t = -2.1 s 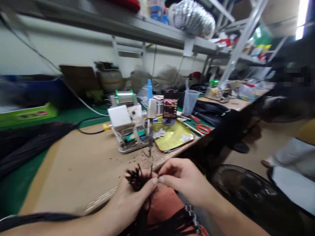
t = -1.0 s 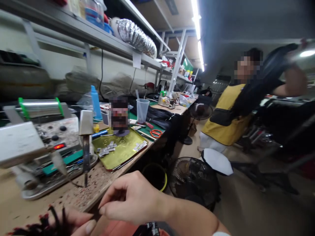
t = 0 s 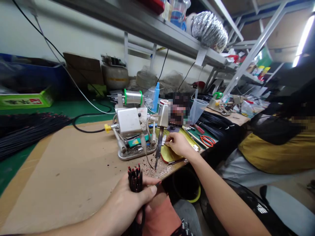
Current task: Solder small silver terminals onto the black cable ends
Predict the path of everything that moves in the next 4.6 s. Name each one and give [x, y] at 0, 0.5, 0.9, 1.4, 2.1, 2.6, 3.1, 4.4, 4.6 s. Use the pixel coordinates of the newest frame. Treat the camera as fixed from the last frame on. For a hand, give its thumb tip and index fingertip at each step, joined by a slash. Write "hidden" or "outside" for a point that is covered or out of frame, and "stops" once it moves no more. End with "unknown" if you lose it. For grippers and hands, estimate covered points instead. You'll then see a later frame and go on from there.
bundle of black cables: [137, 190] [134, 187] [130, 181] [130, 188] [133, 187] [132, 185] [133, 185] [133, 188] [133, 188]
small silver terminal: hidden [178, 139] [175, 159] [161, 172] [156, 171] stops
left hand: [159, 187]/[156, 181] [158, 181]/[153, 176] [155, 174]/[149, 172] [153, 180]/[151, 176] [154, 178]/[153, 177] [152, 177]/[151, 174] [154, 176]/[152, 174] stops
right hand: [164, 140]/[165, 138] [178, 141]/[175, 138] [171, 162]/[176, 157] [161, 174]/[164, 168] [157, 172]/[160, 166] [157, 171]/[159, 167] [158, 171]/[159, 166] [157, 173]/[160, 168] [157, 173]/[160, 169]

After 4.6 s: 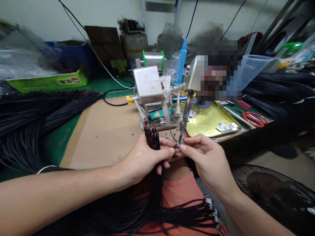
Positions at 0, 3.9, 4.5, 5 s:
bundle of black cables: [155, 156] [162, 165] [159, 172] [157, 170]
left hand: [178, 151]/[176, 148] [193, 166]/[183, 169] [189, 165]/[181, 166] [187, 165]/[180, 163]
right hand: [181, 146]/[184, 142] [187, 173]/[187, 157] [186, 158]/[185, 158] [187, 162]/[187, 162]

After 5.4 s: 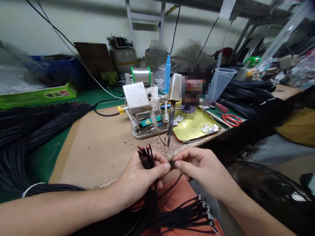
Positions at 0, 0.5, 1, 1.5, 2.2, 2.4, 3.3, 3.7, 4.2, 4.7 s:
bundle of black cables: [149, 174] [150, 175] [150, 174] [150, 170] [148, 162] stops
small silver terminal: hidden hidden hidden [186, 121] [171, 147] [169, 147] stops
left hand: [173, 165]/[169, 167] [175, 168]/[168, 167] [167, 165]/[169, 162] [166, 163]/[169, 157] [164, 153]/[166, 150] stops

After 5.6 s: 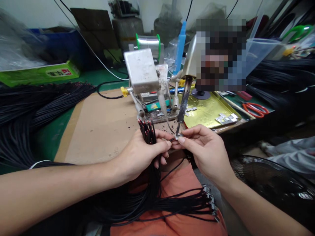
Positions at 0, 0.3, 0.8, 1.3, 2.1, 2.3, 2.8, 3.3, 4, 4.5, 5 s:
bundle of black cables: [152, 151] [152, 151] [151, 151] [152, 151] [152, 152] [152, 152] [154, 156] [161, 169] [159, 166] [157, 165] [155, 164]
small silver terminal: [178, 138] [178, 137] [178, 137] [178, 138] [179, 138] [179, 138] [182, 142] hidden hidden [193, 166] [193, 165]
left hand: [174, 144]/[174, 139] [175, 144]/[174, 139] [175, 143]/[173, 138] [176, 144]/[174, 139] [177, 143]/[174, 138] [178, 143]/[175, 139] [182, 151]/[178, 145] [195, 172]/[186, 166] [184, 160]/[186, 161] [188, 159]/[180, 155] [183, 159]/[176, 157]
right hand: [180, 139]/[184, 135] [180, 139]/[184, 135] [180, 139]/[184, 136] [179, 138]/[183, 136] [181, 138]/[184, 135] [181, 139]/[185, 136] [183, 145]/[189, 141] [203, 168]/[201, 170] [189, 161]/[195, 162] [184, 154]/[183, 150] [187, 152]/[185, 151]

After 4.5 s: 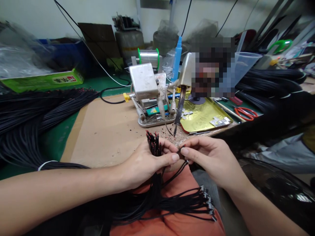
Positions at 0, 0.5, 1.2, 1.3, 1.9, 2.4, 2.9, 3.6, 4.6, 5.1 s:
bundle of black cables: [157, 163] [155, 162] [156, 164] [156, 164] [156, 164] [155, 162] [153, 155] [152, 150] stops
small silver terminal: hidden hidden hidden hidden hidden hidden [194, 108] [175, 137] stops
left hand: [184, 156]/[177, 154] [179, 157]/[174, 156] [182, 161]/[176, 159] [184, 162]/[175, 159] [180, 159]/[178, 158] [176, 157]/[177, 149] [170, 144]/[173, 143] [170, 140]/[172, 142] stops
right hand: [180, 152]/[180, 149] [183, 151]/[181, 151] [183, 153]/[181, 156] [183, 156]/[180, 156] [182, 154]/[188, 160] [193, 113]/[193, 113] [192, 111]/[195, 111] [176, 136]/[181, 133] stops

